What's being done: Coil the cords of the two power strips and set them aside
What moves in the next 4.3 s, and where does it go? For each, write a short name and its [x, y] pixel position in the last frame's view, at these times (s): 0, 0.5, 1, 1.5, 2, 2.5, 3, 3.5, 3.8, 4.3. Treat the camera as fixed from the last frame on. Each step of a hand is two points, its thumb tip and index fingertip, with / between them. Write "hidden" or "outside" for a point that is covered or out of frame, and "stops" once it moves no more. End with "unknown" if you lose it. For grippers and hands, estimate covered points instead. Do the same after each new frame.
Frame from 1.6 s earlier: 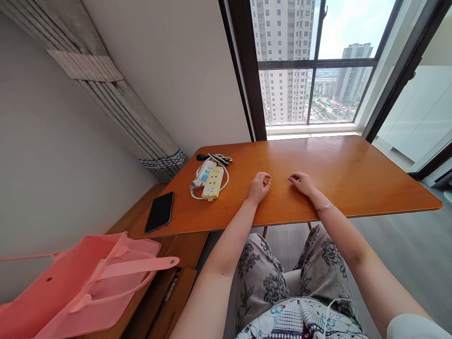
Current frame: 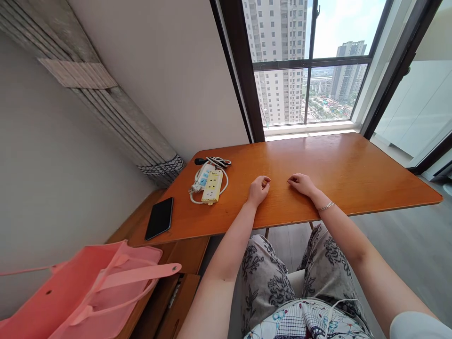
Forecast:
bundle of yellow and white power strips with cords: [210, 181] [210, 181] [210, 181] [210, 181] [210, 181] [210, 181] [212, 178] [215, 180] [222, 177] [271, 177]
left hand: [268, 183]/[270, 182] [268, 184]/[270, 182] [268, 184]/[271, 182] [268, 184]/[271, 182] [268, 183]/[270, 181] [235, 175]/[231, 165] [223, 184]/[196, 175] [224, 185]/[203, 173] [228, 183]/[210, 171] [267, 195]/[266, 169]
right hand: [289, 181]/[287, 183] [289, 181]/[287, 183] [289, 182]/[287, 183] [289, 182]/[288, 184] [289, 182]/[287, 184] [289, 181]/[287, 183] [288, 182]/[287, 184] [288, 182]/[287, 184] [289, 181]/[287, 183] [307, 159]/[293, 165]

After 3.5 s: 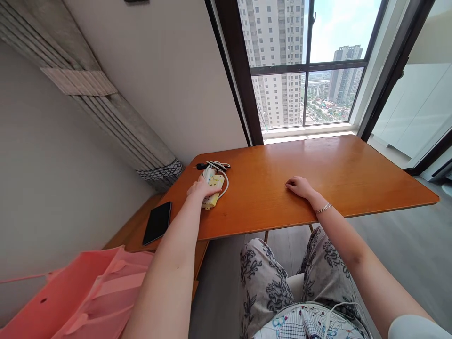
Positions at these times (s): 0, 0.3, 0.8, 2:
bundle of yellow and white power strips with cords: [213, 184] [220, 181] [269, 181] [272, 181]
left hand: [223, 189]/[201, 177] [227, 187]/[209, 175] [265, 198]/[264, 172] [267, 198]/[266, 173]
right hand: [287, 185]/[285, 187] [287, 184]/[285, 186] [305, 162]/[291, 168] [296, 168]/[297, 169]

